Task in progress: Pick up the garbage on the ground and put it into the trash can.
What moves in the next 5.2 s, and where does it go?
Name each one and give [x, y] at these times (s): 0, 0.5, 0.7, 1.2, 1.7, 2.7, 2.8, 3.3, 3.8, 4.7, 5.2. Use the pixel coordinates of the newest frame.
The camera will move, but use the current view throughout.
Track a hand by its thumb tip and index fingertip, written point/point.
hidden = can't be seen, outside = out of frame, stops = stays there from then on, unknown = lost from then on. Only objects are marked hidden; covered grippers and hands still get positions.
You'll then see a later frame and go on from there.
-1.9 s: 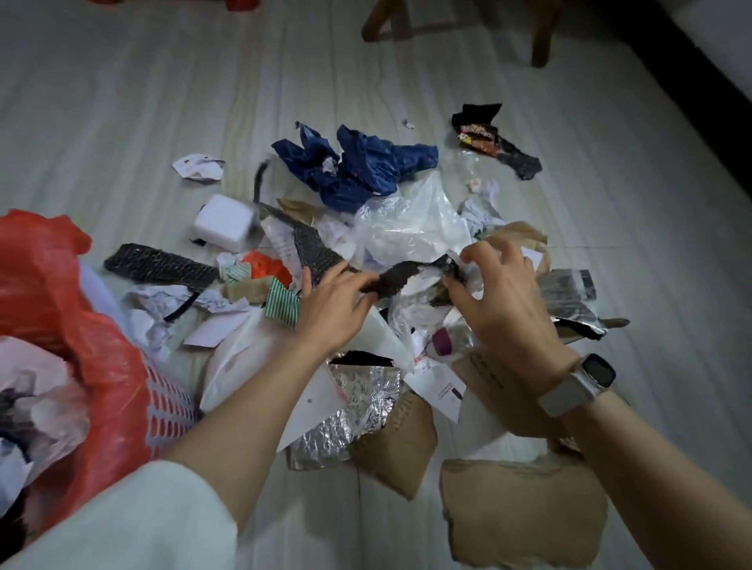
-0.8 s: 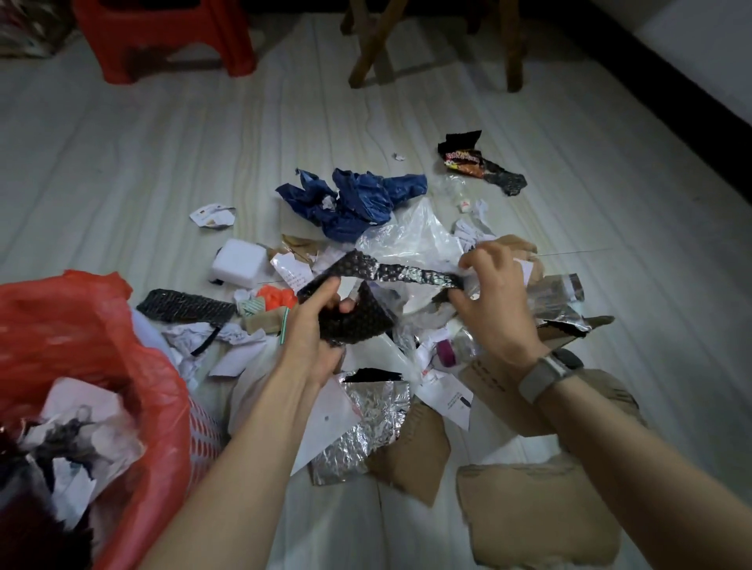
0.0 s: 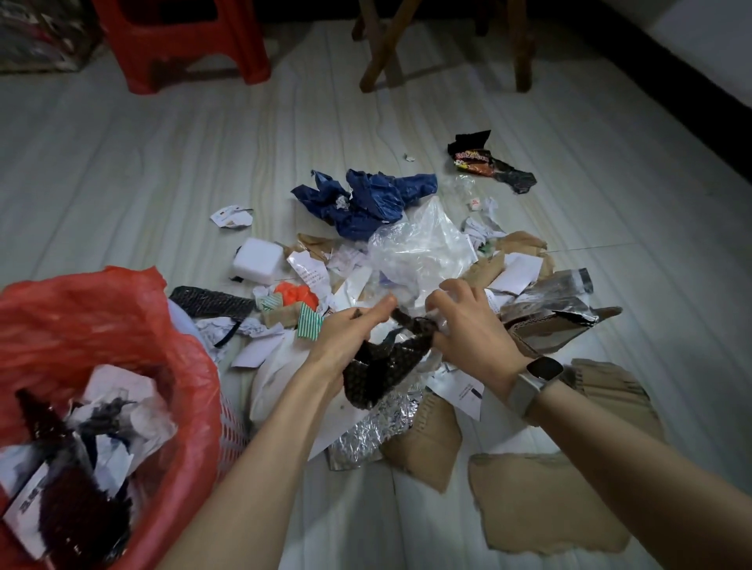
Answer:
long black bubble wrap scrap: [385, 355] [378, 362] [358, 348] [380, 357] [327, 364] [320, 391] [319, 388] [350, 283] outside outside outside
silver foil bag: [376, 425] [376, 425] [376, 425] [376, 425] [376, 425] [328, 494] [331, 492] [394, 380] outside outside [65, 469]
small torn cardboard piece: [425, 441] [425, 441] [425, 441] [425, 441] [425, 441] outside outside [443, 562] stops
left hand: [398, 298]/[392, 320] [366, 329]/[365, 323] [355, 318]/[358, 309] [412, 370]/[382, 334] [329, 374]/[312, 344] [318, 407]/[295, 369] [316, 407]/[294, 367] [359, 298]/[325, 241] [34, 365]/outside outside outside
right hand: [431, 328]/[428, 306] [406, 328]/[417, 308] [392, 321]/[387, 321] [432, 297]/[406, 309] [358, 343]/[373, 296] [354, 482]/[387, 415] [369, 479]/[379, 448] [416, 362]/[421, 333] [127, 282]/[140, 193] [8, 566]/outside [115, 516]/[74, 474]

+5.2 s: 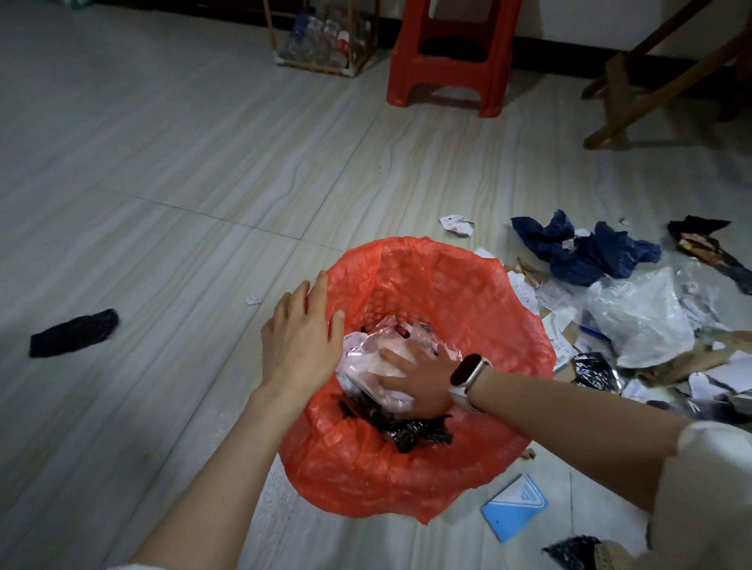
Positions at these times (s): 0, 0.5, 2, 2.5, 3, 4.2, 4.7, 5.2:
silver foil bag: [382, 367] [377, 293] [377, 293] [377, 293] [377, 293] [377, 293] [377, 293] hidden
large white sheet: [553, 410] [553, 410] [553, 410] [523, 386] [580, 417] [453, 471] [528, 374] [368, 288]
printed white paper scrap: hidden hidden hidden [464, 400] hidden [477, 411] [589, 286] [418, 266]
left hand: [337, 309]/[320, 269] [421, 308]/[408, 278] [558, 371]/[527, 328] [476, 341]/[473, 307] [578, 437]/[550, 343] [444, 444]/[461, 421] [524, 366]/[529, 357] [391, 303]/[371, 267]
right hand: [393, 413]/[366, 372] [496, 313]/[468, 288] [566, 331]/[558, 316] [494, 422]/[491, 372] [591, 400]/[563, 387] [489, 419]/[494, 410] [580, 280]/[586, 265] [417, 287]/[408, 263]

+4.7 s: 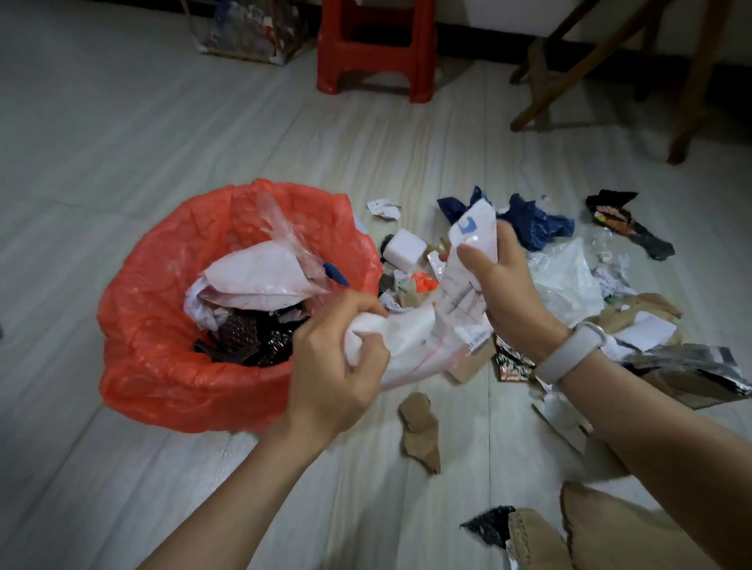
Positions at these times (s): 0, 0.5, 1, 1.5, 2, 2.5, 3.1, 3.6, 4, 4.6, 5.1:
large white sheet: [399, 343] [247, 270] [277, 312] [268, 313] stops
translucent white plastic bag: [564, 280] [564, 280] [564, 280] [564, 280] [564, 280] [564, 280] [564, 280] [564, 280] [564, 280] [548, 290] [546, 274]
green striped paper: [444, 316] [444, 316] [444, 316] [444, 316] [444, 316] [444, 316] [443, 318] [443, 334] [461, 320] [462, 306] [484, 264]
black and orange wrapper with white paper: [512, 362] [512, 362] [512, 362] [512, 362] [512, 362] [519, 367] [501, 371] [506, 372] [537, 309] [515, 320] [541, 295]
cardboard with shipping label: [472, 335] [472, 335] [472, 335] [472, 335] [472, 335] [486, 330] [458, 350] stops
printed white paper scrap: [471, 253] [307, 245] [319, 288] [326, 281] stops
left hand: [373, 331]/[386, 323] [252, 279]/[245, 247] [254, 268]/[256, 238] [491, 359]/[495, 340] [478, 393]/[478, 376] [491, 360]/[485, 347] [446, 342]/[446, 304] [431, 343]/[439, 322] [455, 328]/[459, 325] [449, 315]/[472, 303] [480, 276]/[484, 273]
right hand: [458, 246]/[461, 230] [295, 264]/[290, 241] [314, 257]/[292, 241] [556, 372]/[546, 354] [560, 389]/[547, 373] [538, 418]/[537, 400] [511, 381]/[505, 366] [518, 373]/[519, 349] [550, 302]/[552, 297] [538, 333]/[524, 295] [554, 303]/[544, 275]

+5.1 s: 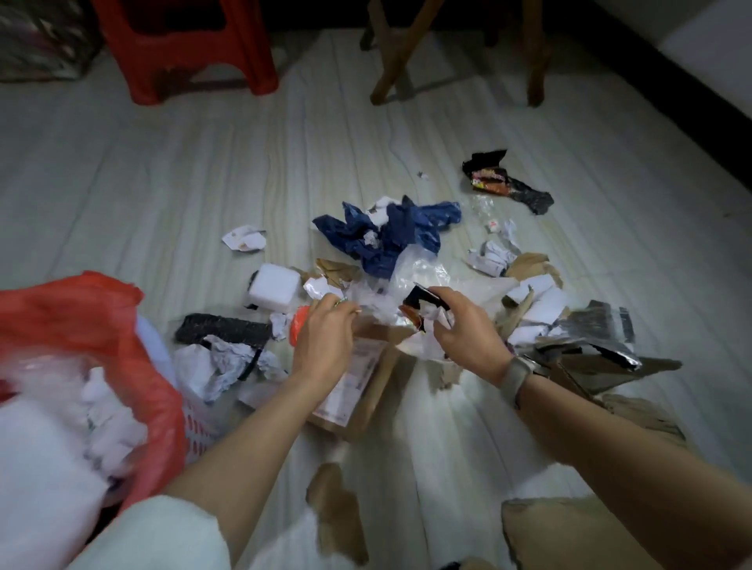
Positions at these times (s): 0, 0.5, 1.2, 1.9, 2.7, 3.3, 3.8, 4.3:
translucent white plastic bag: [425, 282] [275, 228] outside [37, 452] [67, 444] stops
green striped paper: [343, 306] outside outside outside hidden hidden hidden hidden
black and orange wrapper with white paper: [425, 310] [298, 211] outside [45, 497] outside stops
orange plastic and paper scraps: [300, 323] [300, 323] [300, 323] [300, 323] [300, 323] [300, 323] [348, 331] [370, 323]
short black bubble wrap with crumpled paper: [223, 330] [223, 330] [223, 330] [223, 330] [223, 330] [223, 330] [286, 342] [306, 349]
left hand: [351, 311]/[357, 302] [69, 200]/[91, 165] outside outside [316, 339]/[300, 313] [341, 378]/[327, 368] [332, 389]/[314, 349] [331, 383]/[316, 377]
right hand: [439, 319]/[421, 288] [287, 241]/[274, 201] outside outside [371, 318]/[359, 315] [367, 336]/[375, 347] [331, 327]/[325, 282] [367, 321]/[356, 301]

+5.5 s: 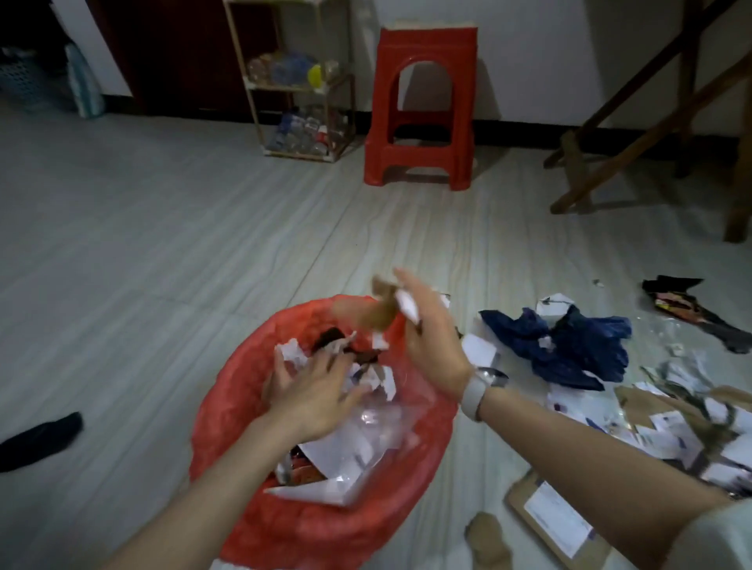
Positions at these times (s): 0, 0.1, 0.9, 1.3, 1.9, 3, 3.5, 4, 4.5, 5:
trash basket with red liner: [323, 429] [323, 429] [323, 429] [323, 429] [323, 429] [323, 429] [316, 438] [303, 396] [288, 401] [288, 401]
crumpled blue plastic bag: [562, 344] [562, 344] [562, 344] [562, 344] [553, 336] [400, 278] [361, 411] [357, 389] [324, 373] [324, 373]
orange plastic and paper scraps: [394, 317] [361, 368] [327, 413] [389, 394] [389, 394] [389, 394] hidden hidden hidden hidden
clear pouch with blue label: [587, 409] [587, 409] [587, 409] [587, 409] [587, 409] [587, 409] [587, 409] [587, 409] [587, 409] [580, 389]
left hand: [373, 379]/[356, 348] [366, 408]/[347, 364] [284, 393]/[277, 348] [353, 286]/[354, 271] [531, 361]/[512, 325] [387, 281]/[385, 239] [395, 450]/[396, 409] [367, 415]/[380, 391] [400, 313]/[409, 299] [529, 446]/[545, 432]
right hand: [403, 315]/[387, 274] [379, 370]/[346, 333] [314, 449]/[297, 398] [421, 290]/[403, 284] [547, 377]/[556, 334] [444, 297]/[442, 268] [411, 337]/[395, 309] [418, 341]/[417, 307] [466, 370]/[450, 358] [587, 420]/[580, 406]

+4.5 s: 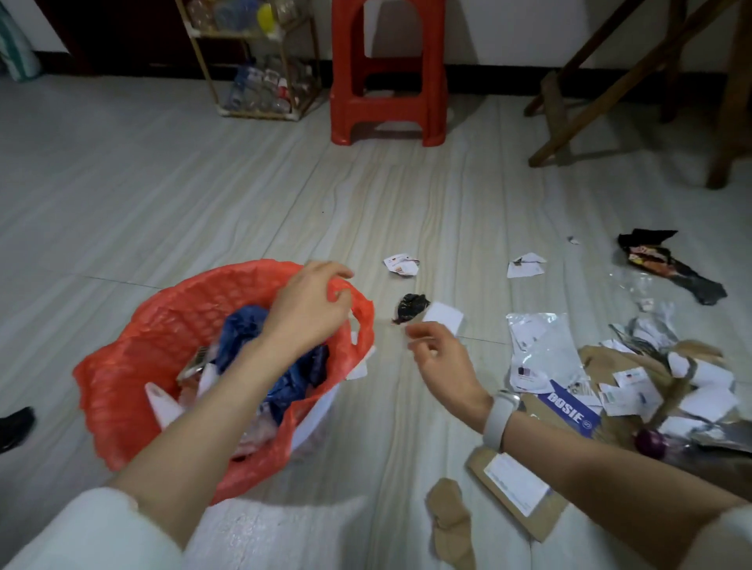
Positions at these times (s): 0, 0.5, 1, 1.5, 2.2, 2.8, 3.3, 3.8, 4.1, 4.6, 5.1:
crumpled white tissue: [358, 362] [358, 362] [358, 362] [415, 356] [439, 384] [493, 395] [487, 395] [479, 388] [504, 315] [240, 289] hidden
clear pouch with blue label: [549, 362] [551, 349] [545, 352] [514, 369] [586, 354] [560, 421] [586, 381] [574, 370] [594, 286] [282, 193] [127, 368]
left hand: [340, 289]/[352, 273] [491, 411]/[508, 396] [444, 374]/[445, 374] [423, 387]/[420, 388] [422, 398]/[434, 384] [489, 400]/[480, 387] [484, 400]/[472, 392] [474, 390]/[465, 384] [502, 315]/[488, 306] [265, 284]/[257, 277] [134, 324]/[131, 300]
right hand: [418, 344]/[402, 331] [550, 382]/[544, 368] [541, 353]/[543, 351] [498, 411]/[499, 363] [591, 351]/[585, 351] [580, 445]/[566, 414] [597, 400]/[593, 388] [598, 394]/[595, 374] [597, 309]/[602, 294] [312, 222]/[319, 202] [185, 359]/[177, 284]

